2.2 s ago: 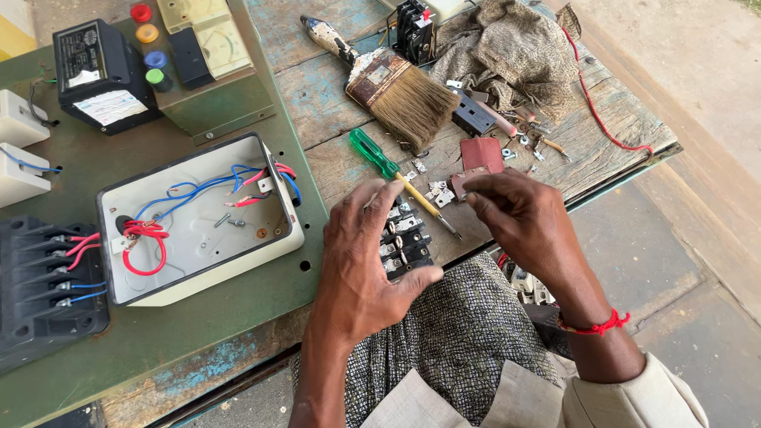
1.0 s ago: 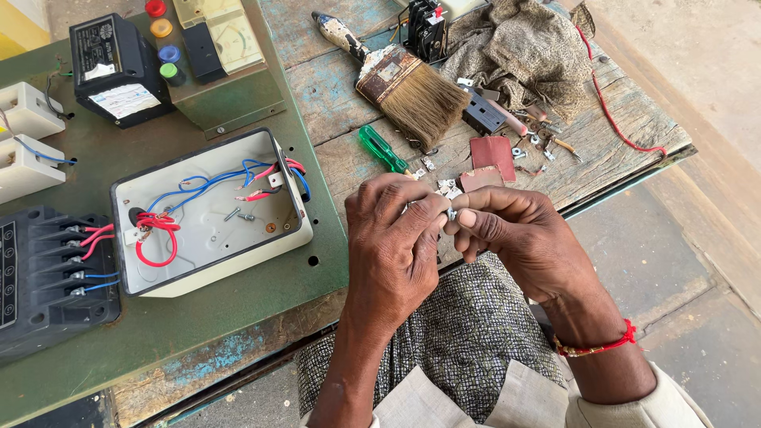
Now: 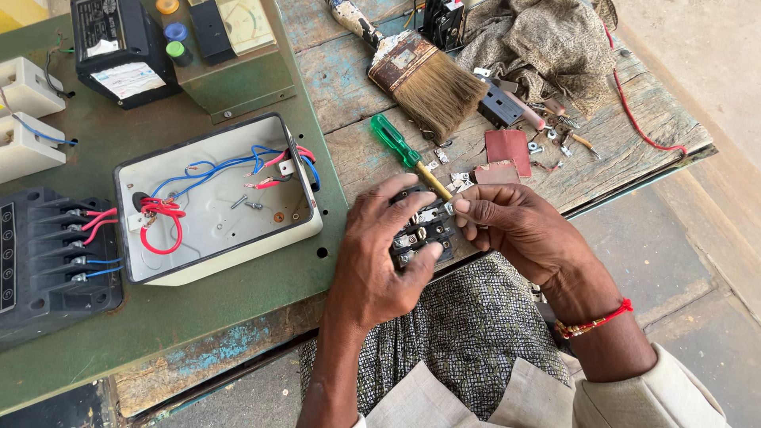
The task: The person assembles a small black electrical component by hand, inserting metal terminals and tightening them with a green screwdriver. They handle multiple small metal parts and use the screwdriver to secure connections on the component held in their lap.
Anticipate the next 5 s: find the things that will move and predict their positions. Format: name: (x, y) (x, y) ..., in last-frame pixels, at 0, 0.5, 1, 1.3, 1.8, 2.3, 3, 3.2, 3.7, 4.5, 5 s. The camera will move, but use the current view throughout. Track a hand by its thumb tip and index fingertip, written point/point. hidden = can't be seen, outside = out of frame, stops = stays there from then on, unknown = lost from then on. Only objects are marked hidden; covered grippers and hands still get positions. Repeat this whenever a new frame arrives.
green-handled screwdriver: (419, 168) (419, 168) (419, 168) (419, 168) (419, 168) (421, 167) (509, 109) (524, 124) (530, 131) (522, 149) (472, 147)
black terminal block: (422, 231) (420, 231) (420, 233) (418, 233) (418, 235) (418, 234) (420, 237) (419, 237) (420, 236) (421, 237) (415, 245)
small screw with washer: (449, 208) (443, 207) (437, 210) (429, 214) (433, 214) (433, 214) (433, 214) (433, 214) (433, 214) (433, 214) hidden
left hand: (432, 249)/(424, 195) (444, 260)/(428, 207) (447, 260)/(426, 210) (447, 262)/(422, 201) (446, 259)/(421, 198) (445, 261)/(425, 208) (446, 263)/(429, 211) (447, 262)/(427, 208) (446, 263)/(427, 208) (445, 263)/(425, 206) (436, 246)/(424, 200)
right hand: (466, 203)/(462, 211) (459, 204)/(457, 215) (453, 209)/(452, 219) (443, 209)/(443, 214) (463, 189)/(464, 187) (455, 205)/(462, 211) (466, 191)/(471, 171) (462, 194)/(470, 171) (467, 197)/(470, 170) (461, 204)/(471, 169) (445, 208)/(451, 190)

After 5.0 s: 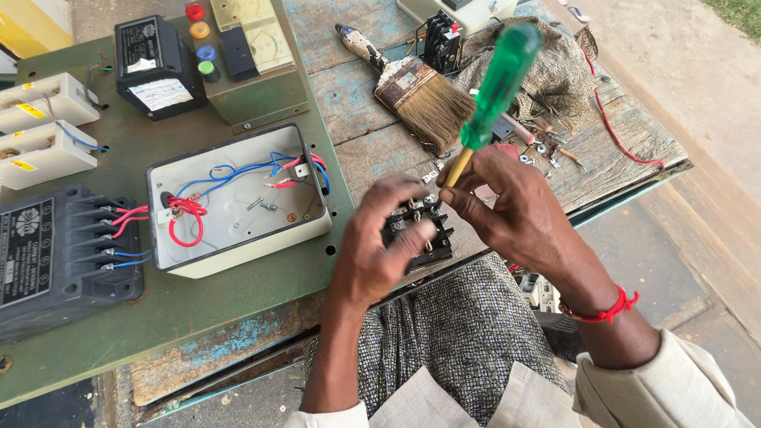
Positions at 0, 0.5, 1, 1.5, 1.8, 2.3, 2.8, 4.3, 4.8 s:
green-handled screwdriver: (470, 146) (467, 155) (455, 155) (467, 152) (463, 156) (465, 159) stops
black terminal block: (419, 233) (436, 234) stops
left hand: (437, 232)/(427, 193) (478, 160)/(467, 147) (483, 160)/(471, 146) (476, 162)/(477, 148) (480, 165)/(469, 154) (472, 171)/(469, 151) (473, 173)/(464, 159) (480, 176)/(478, 158) (478, 173)/(477, 145)
right hand: (445, 200)/(451, 183) (447, 205)/(453, 175) (440, 198)/(444, 163) (446, 196)/(437, 163) (445, 200)/(441, 165) (439, 198)/(444, 173) (446, 208)/(447, 160) (445, 206)/(440, 184) (443, 202)/(444, 179)

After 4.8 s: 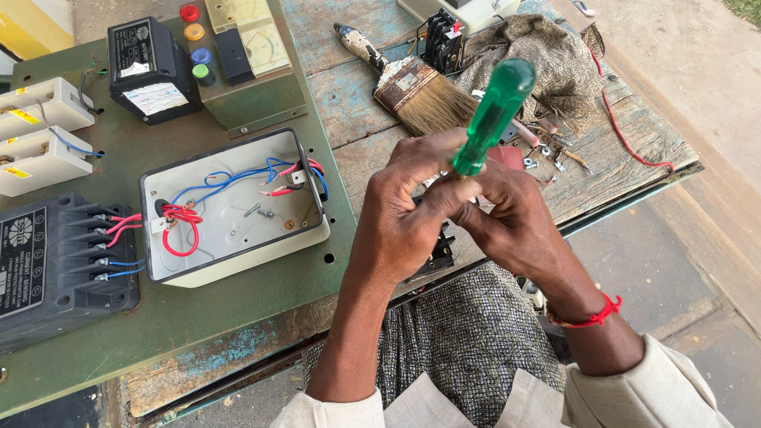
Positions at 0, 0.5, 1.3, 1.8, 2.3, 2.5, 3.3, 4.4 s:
green-handled screwdriver: (464, 170) (454, 170) (484, 136) (472, 152) (452, 158) (454, 152) (447, 160) (418, 204)
black terminal block: (434, 244) (434, 244) (435, 228) (431, 228) (426, 230) (425, 229) (423, 233) (405, 228)
left hand: (474, 184)/(474, 155) (477, 184)/(472, 164) (474, 241)/(450, 195) (465, 236)/(446, 200) (448, 216)/(442, 204) (446, 214)/(441, 206) (446, 213)/(440, 204) (434, 256)/(391, 177)
right hand: (440, 211)/(441, 187) (522, 186)/(508, 117) (549, 12)/(523, 102) (497, 79)/(521, 134) (482, 107)/(510, 144) (470, 48)/(481, 121) (428, 70)/(434, 118) (440, 229)/(447, 213)

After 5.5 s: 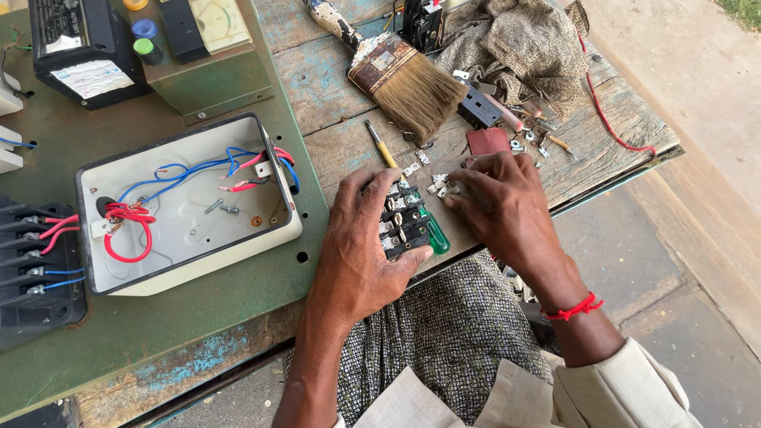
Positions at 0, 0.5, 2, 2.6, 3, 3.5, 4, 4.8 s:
flat metal terminal plate: hidden (463, 195) (415, 207) (413, 214) (412, 217) stops
right hand: (453, 202)/(456, 178) (460, 202)/(465, 193) (435, 206)/(429, 194) (425, 210)/(422, 203) (424, 210)/(423, 205) (429, 209)/(425, 200) (467, 190)/(461, 181) (518, 177)/(518, 165)

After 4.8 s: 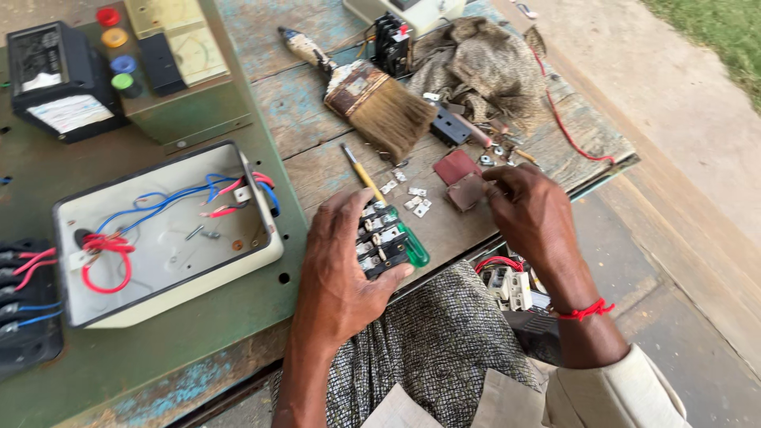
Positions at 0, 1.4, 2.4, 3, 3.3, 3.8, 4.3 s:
small screw with washer: hidden hidden (480, 189) (490, 204) (496, 217) (485, 235) (470, 238)
left hand: (408, 269)/(366, 188) (503, 230)/(486, 197) (477, 188)/(476, 182) (488, 205)/(491, 202) (492, 218)/(492, 209) (478, 240)/(482, 224) (455, 252)/(464, 229)
right hand: (489, 188)/(488, 176) (492, 169)/(491, 154) (482, 199)/(477, 187) (502, 216)/(501, 198) (515, 220)/(505, 211) (502, 231)/(494, 232) (480, 233)/(469, 243)

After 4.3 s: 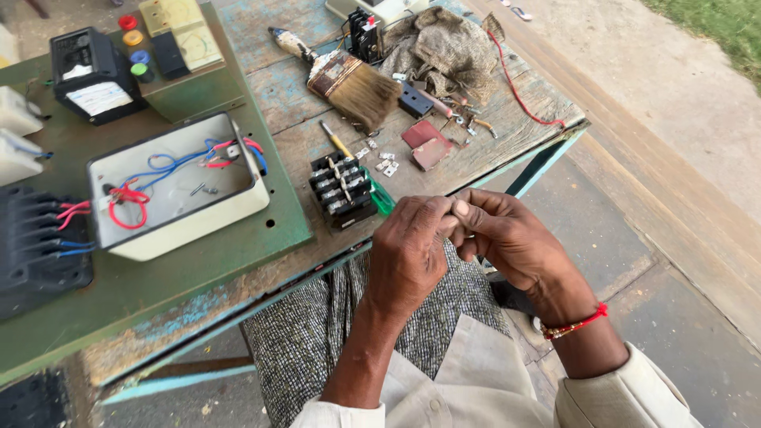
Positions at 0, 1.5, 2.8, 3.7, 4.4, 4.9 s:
black terminal block: (341, 190) (352, 209) (344, 205) stops
small screw with washer: (452, 212) (392, 204) (389, 201) stops
left hand: (437, 225)/(445, 201) (391, 236)/(365, 190) (392, 232)/(373, 200) (390, 230)/(371, 200) (389, 229)/(358, 186) (391, 230)/(367, 190)
right hand: (462, 208)/(452, 218) (401, 197)/(404, 210) (394, 200)/(402, 211) (388, 200)/(393, 207) (390, 196)/(401, 205) (390, 199)/(394, 204)

